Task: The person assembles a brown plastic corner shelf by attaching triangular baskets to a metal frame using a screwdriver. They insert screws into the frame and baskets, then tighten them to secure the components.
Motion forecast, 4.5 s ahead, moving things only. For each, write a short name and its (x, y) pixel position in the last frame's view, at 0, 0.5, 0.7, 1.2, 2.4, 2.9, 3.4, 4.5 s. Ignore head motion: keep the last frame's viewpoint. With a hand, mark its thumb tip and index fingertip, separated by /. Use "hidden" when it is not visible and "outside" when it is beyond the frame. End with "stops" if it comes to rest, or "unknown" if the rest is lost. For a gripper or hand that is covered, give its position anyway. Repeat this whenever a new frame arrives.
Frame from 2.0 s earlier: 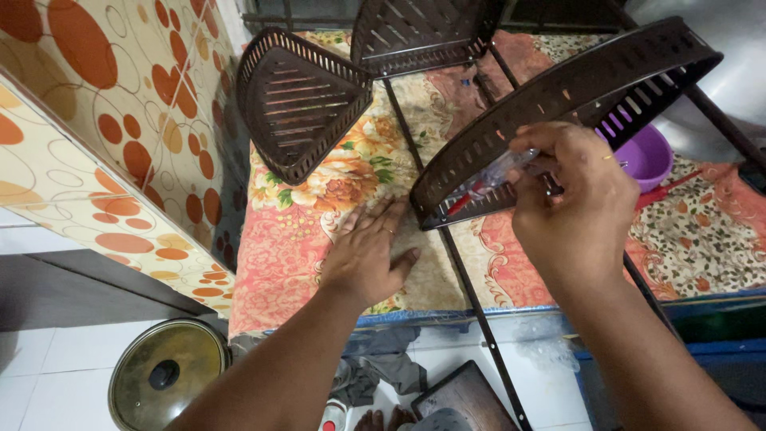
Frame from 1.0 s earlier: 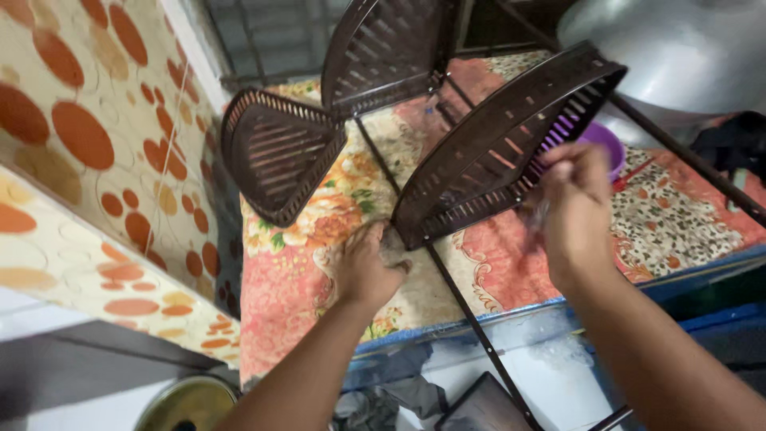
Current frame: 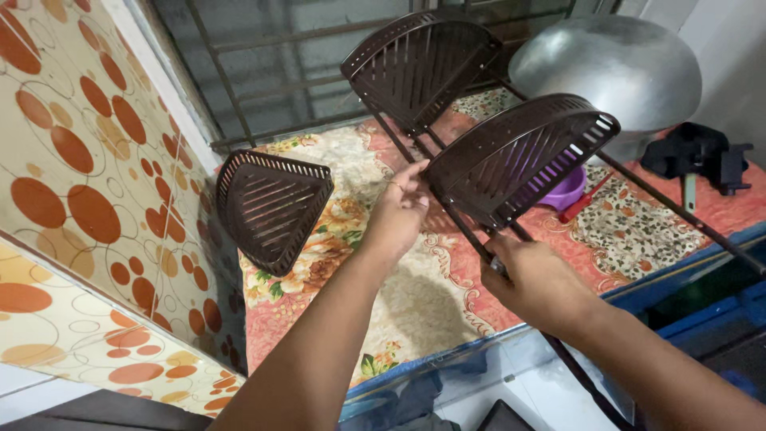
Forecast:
brown corner shelf frame with two attached baskets: (517, 162) (522, 157) (514, 155) (494, 129) (494, 129) (494, 129) (491, 126) (495, 132)
screwdriver with clear handle and red shaft: (498, 266) (511, 221) (509, 220) hidden (511, 146) (521, 138) (526, 128) (484, 174)
left hand: (428, 201)/(428, 163) (449, 188)/(445, 177) (445, 173)/(448, 173) (343, 70)/(321, 70) (423, 149)/(427, 155) (424, 149)/(418, 154) (448, 150)/(421, 131) (420, 166)/(421, 164)
right hand: (486, 270)/(495, 262) (475, 223)/(479, 226) (482, 212)/(480, 226) (590, 148)/(580, 156) (566, 122)/(551, 133) (576, 103)/(562, 118) (579, 91)/(566, 107) (439, 148)/(438, 159)

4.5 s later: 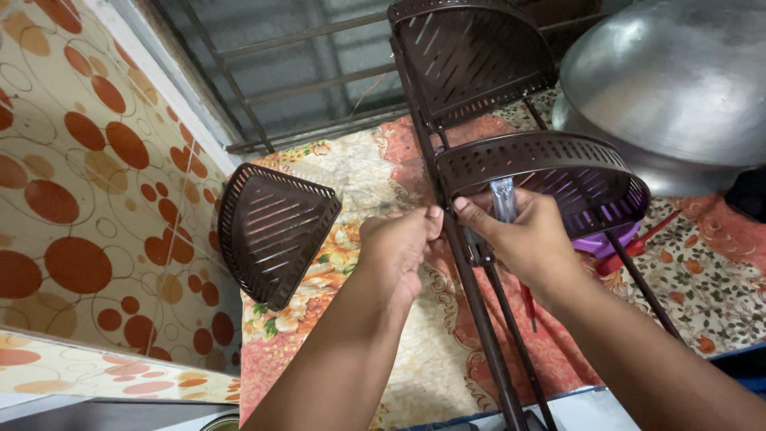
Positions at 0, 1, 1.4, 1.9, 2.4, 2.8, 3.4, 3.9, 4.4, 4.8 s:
left hand: (438, 216)/(441, 214) (440, 195)/(443, 220) (443, 206)/(440, 215) (415, 201)/(435, 238) (421, 197)/(437, 235) (431, 206)/(441, 221) (437, 206)/(447, 216) (426, 225)/(435, 222) (449, 216)/(455, 209) (450, 206)/(455, 210)
right hand: (459, 207)/(459, 216) (461, 202)/(459, 206) (459, 205)/(458, 210) (453, 208)/(455, 215) (456, 203)/(457, 210) (460, 203)/(459, 213) (460, 202)/(461, 211) (472, 202)/(468, 207) (466, 203)/(461, 206) (472, 199)/(469, 205)

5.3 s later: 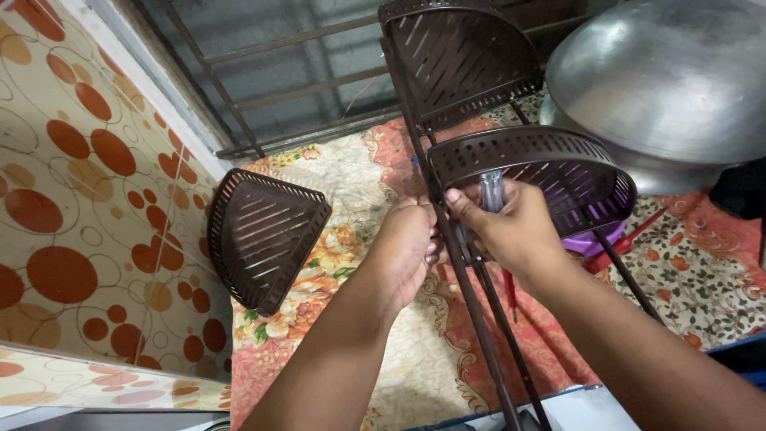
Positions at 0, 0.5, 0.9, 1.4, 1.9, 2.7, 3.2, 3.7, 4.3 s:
screwdriver with clear handle and red shaft: (500, 239) (492, 246) (491, 242) (488, 247) (494, 246) (493, 243) (509, 239) (574, 273) (764, 261)
small silver screw: hidden hidden hidden hidden hidden hidden (459, 195) (511, 231) (661, 191)
left hand: (438, 206)/(437, 210) (432, 210)/(439, 214) (429, 202)/(435, 213) (429, 196)/(446, 209) (429, 197)/(442, 214) (427, 196)/(440, 214) (425, 199)/(438, 214) (404, 196)/(426, 198) (604, 169)/(623, 168)
right hand: (451, 196)/(450, 208) (449, 201)/(448, 203) (450, 202)/(450, 196) (444, 201)/(446, 205) (452, 195)/(455, 205) (457, 198)/(459, 203) (461, 198)/(466, 200) (520, 234)/(521, 224) (687, 198)/(685, 198)

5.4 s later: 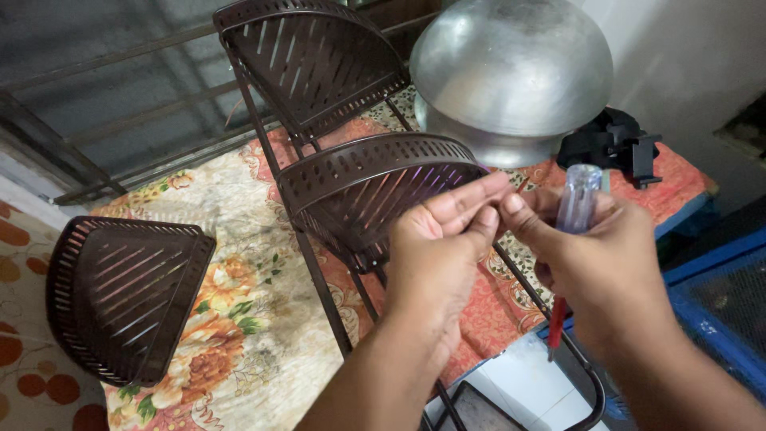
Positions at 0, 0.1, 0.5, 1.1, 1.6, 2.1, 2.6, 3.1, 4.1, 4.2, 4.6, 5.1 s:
screwdriver with clear handle and red shaft: (569, 254) (559, 264) (551, 256) (561, 227) (533, 238) (517, 241) (508, 252) (512, 254) (564, 237) (569, 241) (541, 225) (527, 224)
small silver screw: hidden hidden (485, 193) (471, 189) (454, 192) (450, 197) (454, 193) (459, 197) hidden hidden hidden hidden
left hand: (500, 207)/(504, 174) (496, 209)/(501, 179) (476, 206)/(477, 167) (464, 210)/(475, 156) (449, 199)/(473, 152) (446, 195)/(470, 157) (441, 197)/(468, 154) (452, 201)/(457, 150) (370, 207)/(337, 153) (358, 222)/(292, 145) (350, 246)/(285, 172) (340, 247)/(277, 173)
right hand: (509, 203)/(521, 218) (508, 208)/(515, 224) (505, 198)/(499, 199) (487, 200)/(494, 184) (478, 205)/(479, 189) (470, 188)/(499, 189) (473, 187)/(491, 199) (483, 190)/(513, 207) (527, 195)/(532, 189) (528, 202)/(532, 197) (508, 195)/(511, 188) (498, 193)/(498, 188)

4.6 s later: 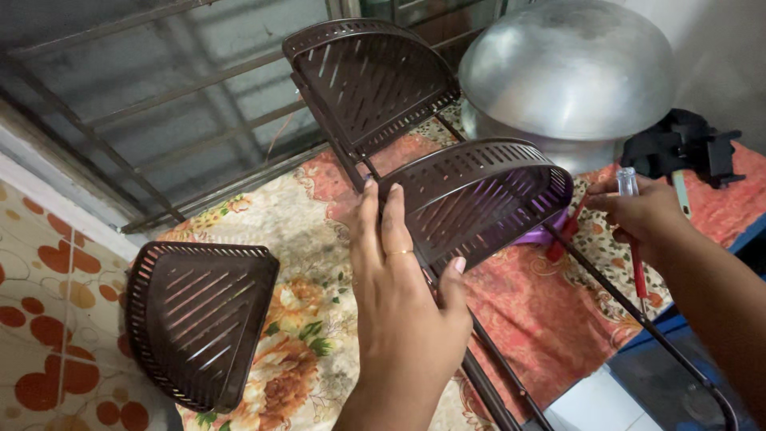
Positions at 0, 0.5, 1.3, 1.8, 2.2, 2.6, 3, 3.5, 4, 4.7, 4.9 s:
brown corner shelf frame with two attached baskets: (473, 204) (470, 196) (459, 217) (455, 215) (461, 216) (468, 192) stops
screwdriver with clear handle and red shaft: (633, 236) (615, 235) (642, 238) (517, 247) (504, 238) (498, 231) stops
left hand: (455, 265)/(389, 188) (443, 267)/(380, 190) (400, 274)/(384, 244) (399, 291)/(375, 245) (423, 292)/(386, 248) (412, 274)/(402, 271) (416, 278)/(413, 277) (419, 281)/(417, 280) (422, 271)/(415, 283) (412, 281)/(413, 281) (412, 281)/(413, 278)
right hand: (590, 204)/(592, 197) (578, 202)/(576, 197) (663, 203)/(658, 192) (542, 236)/(558, 225) (523, 219)/(548, 204) (519, 204)/(529, 194) (525, 205)/(536, 197) stops

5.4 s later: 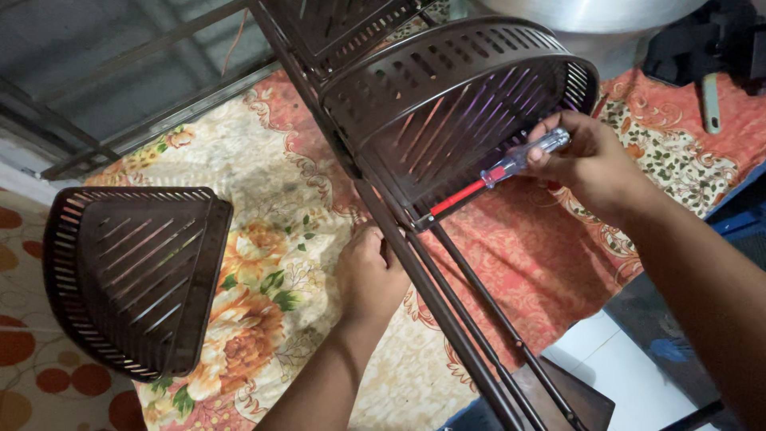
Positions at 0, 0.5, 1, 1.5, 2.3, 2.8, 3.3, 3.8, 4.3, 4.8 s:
screwdriver with clear handle and red shaft: (498, 175) (496, 177) (492, 179) (488, 183) (491, 193) (488, 188) (485, 183) (482, 183) (486, 192) (486, 184)
right hand: (528, 155)/(529, 145) (529, 162)/(529, 151) (528, 144)/(517, 156) (534, 175)/(502, 152) (532, 191)/(520, 177) (534, 186)/(503, 161) (503, 171)/(503, 159) (497, 198)/(492, 152) (509, 195)/(512, 164) (499, 190)/(496, 150)

